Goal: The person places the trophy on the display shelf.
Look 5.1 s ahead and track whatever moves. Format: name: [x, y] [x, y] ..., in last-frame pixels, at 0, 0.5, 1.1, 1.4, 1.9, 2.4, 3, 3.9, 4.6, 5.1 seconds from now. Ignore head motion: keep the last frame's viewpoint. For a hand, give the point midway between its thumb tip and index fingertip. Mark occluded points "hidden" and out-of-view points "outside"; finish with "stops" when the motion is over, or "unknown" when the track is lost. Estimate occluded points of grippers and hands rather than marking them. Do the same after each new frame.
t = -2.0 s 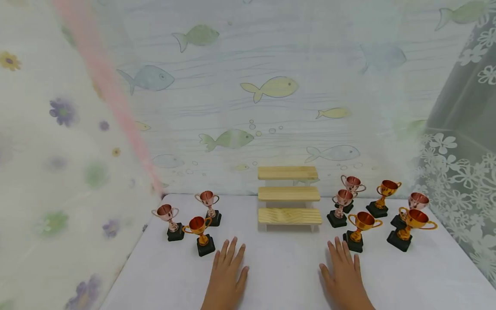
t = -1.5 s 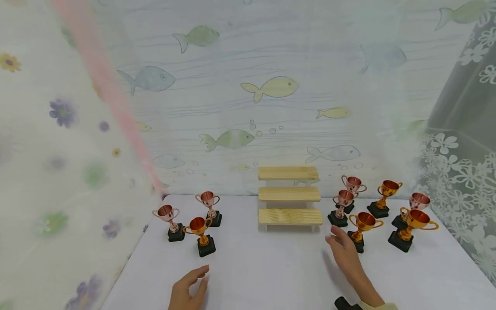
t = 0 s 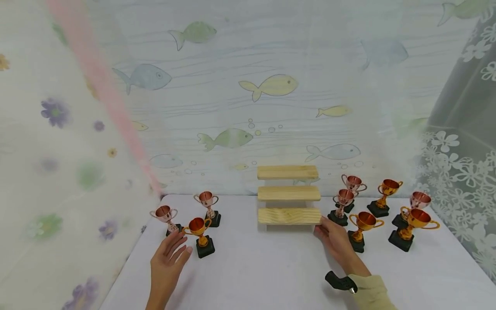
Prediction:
gold trophy with black base: [201, 237] [201, 237] [201, 236] [201, 236] [202, 236] [224, 226] [262, 194] [286, 159] [295, 157] [302, 157]
left hand: [183, 236] [187, 235] [193, 229] [195, 227] [197, 226] [217, 216] [258, 186] [284, 147] [295, 144] [303, 143]

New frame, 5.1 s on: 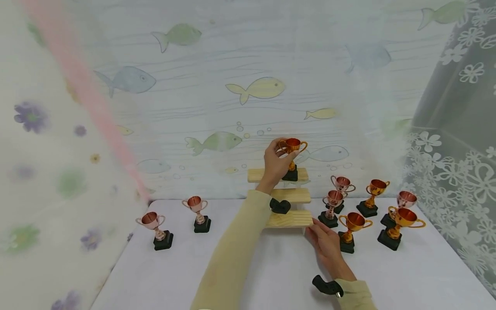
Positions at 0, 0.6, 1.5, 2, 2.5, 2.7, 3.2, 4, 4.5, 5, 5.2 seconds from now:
left hand: [292, 146] [297, 144] [299, 145] [292, 152] [275, 172] [261, 185] [207, 195] [184, 209] [190, 202] stops

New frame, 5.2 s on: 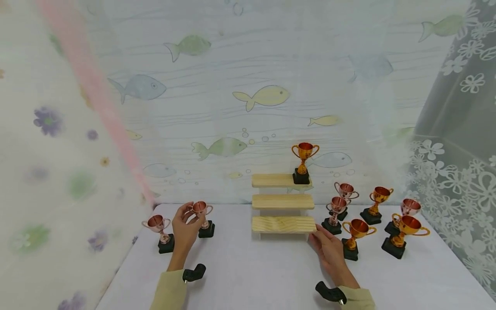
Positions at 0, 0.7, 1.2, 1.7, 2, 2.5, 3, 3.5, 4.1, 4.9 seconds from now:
rose-pink trophy with black base: [203, 219] [203, 220] [203, 219] [207, 218] [216, 213] [244, 201] [263, 187] [271, 181] [279, 169] [281, 167]
left hand: [197, 207] [197, 209] [197, 209] [200, 205] [209, 201] [238, 187] [258, 174] [268, 167] [278, 157] [280, 154]

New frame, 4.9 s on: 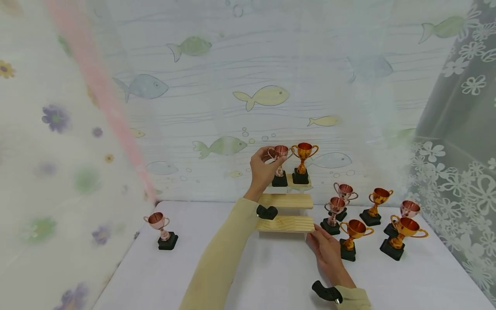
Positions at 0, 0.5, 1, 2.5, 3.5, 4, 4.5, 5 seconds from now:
left hand: [279, 154] [279, 153] [279, 151] [170, 197] [145, 220] [153, 222] [160, 225] [166, 219]

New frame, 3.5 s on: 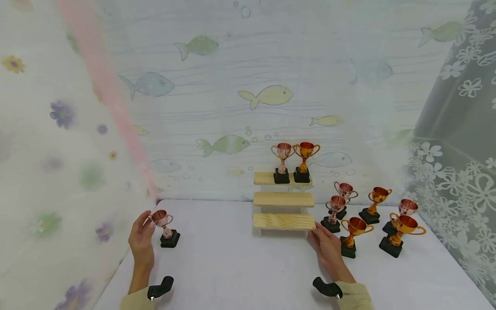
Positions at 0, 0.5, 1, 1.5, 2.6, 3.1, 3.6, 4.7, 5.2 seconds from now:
rose-pink trophy with black base: [165, 229] [166, 228] [169, 229] [176, 225] [224, 208] [245, 187] [254, 170] [261, 162] [262, 162]
left hand: [149, 218] [156, 219] [163, 222] [169, 216] [218, 199] [240, 178] [250, 161] [258, 151] [261, 151]

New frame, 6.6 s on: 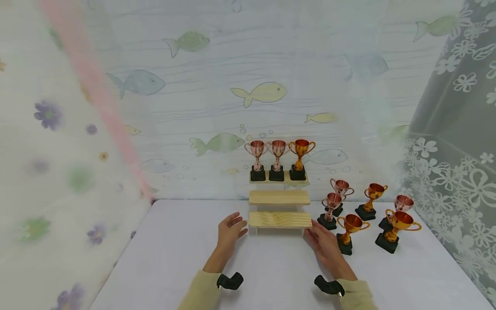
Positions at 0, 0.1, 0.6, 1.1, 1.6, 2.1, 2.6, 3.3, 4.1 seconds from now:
gold trophy with black base: [348, 234] [348, 234] [348, 234] [348, 234] [347, 234] [347, 235] [345, 234] [321, 220] [281, 187]
left hand: [241, 217] [244, 219] [249, 222] stops
right hand: [309, 223] [309, 225] [319, 247] [351, 247] [350, 225] [346, 221] [343, 220] [320, 207] [278, 179]

